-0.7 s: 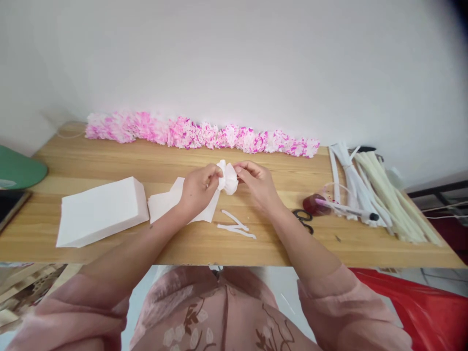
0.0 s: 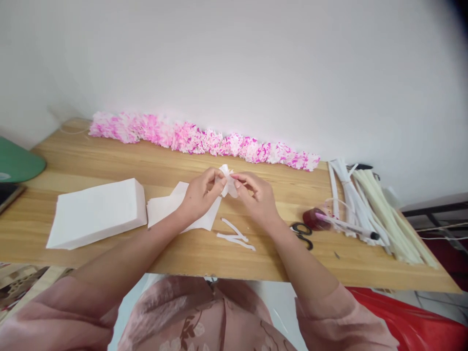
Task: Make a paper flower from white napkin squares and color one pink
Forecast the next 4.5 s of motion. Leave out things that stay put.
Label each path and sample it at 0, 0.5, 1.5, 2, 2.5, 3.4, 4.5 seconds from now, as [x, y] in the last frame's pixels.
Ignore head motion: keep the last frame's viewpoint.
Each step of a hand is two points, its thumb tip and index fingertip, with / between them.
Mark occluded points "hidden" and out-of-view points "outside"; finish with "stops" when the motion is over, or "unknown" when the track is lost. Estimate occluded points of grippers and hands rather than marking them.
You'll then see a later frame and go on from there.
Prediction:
left hand: [224, 181]/[225, 183] [222, 181]/[221, 189] [223, 183]/[223, 190] [222, 176]/[219, 184] [220, 171]/[220, 177] [224, 184]/[223, 189] [226, 184]/[220, 185]
right hand: [235, 183]/[228, 178] [232, 189]/[223, 183] [233, 184]/[230, 179] [240, 175]/[238, 170] [233, 182]/[232, 187] [231, 183]/[230, 189] [229, 186]/[231, 193]

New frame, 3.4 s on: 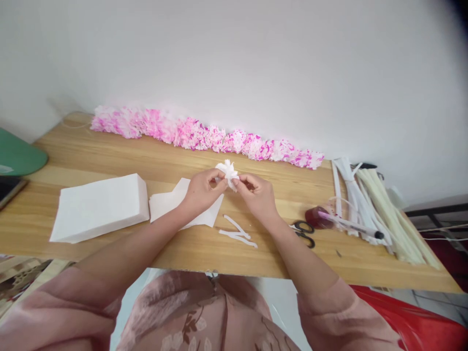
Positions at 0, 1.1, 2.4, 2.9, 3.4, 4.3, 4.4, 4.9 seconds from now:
left hand: [227, 181]/[226, 185] [229, 180]/[222, 181] [228, 182]/[223, 183] [228, 176]/[223, 179] [229, 181]/[222, 178] [220, 175]/[217, 170] [221, 179]/[223, 181] [230, 181]/[231, 182]

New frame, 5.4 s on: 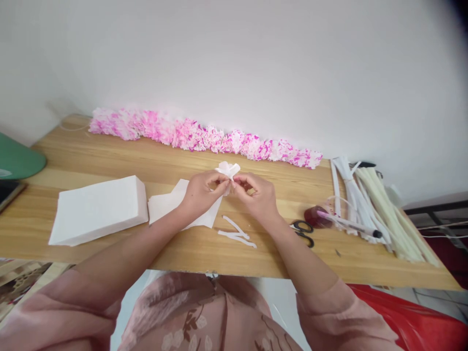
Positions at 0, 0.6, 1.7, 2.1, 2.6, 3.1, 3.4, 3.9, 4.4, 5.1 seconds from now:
left hand: [227, 182]/[229, 188] [226, 178]/[229, 186] [229, 180]/[225, 190] [222, 174]/[220, 183] [222, 178]/[222, 186] [221, 174]/[219, 185] [220, 175]/[219, 186] [228, 182]/[228, 186] [227, 178]/[226, 185] [228, 183]/[229, 188]

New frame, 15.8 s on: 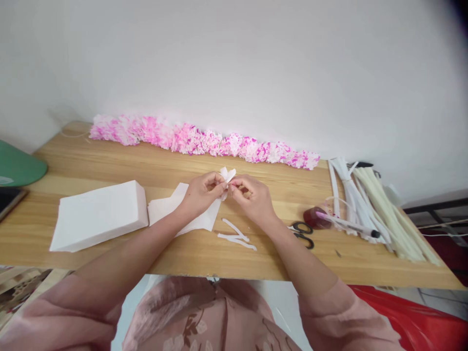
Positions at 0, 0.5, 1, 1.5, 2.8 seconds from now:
left hand: [229, 185]/[223, 190] [229, 181]/[225, 187] [228, 182]/[226, 188] [229, 185]/[225, 188] [229, 187]/[226, 180]

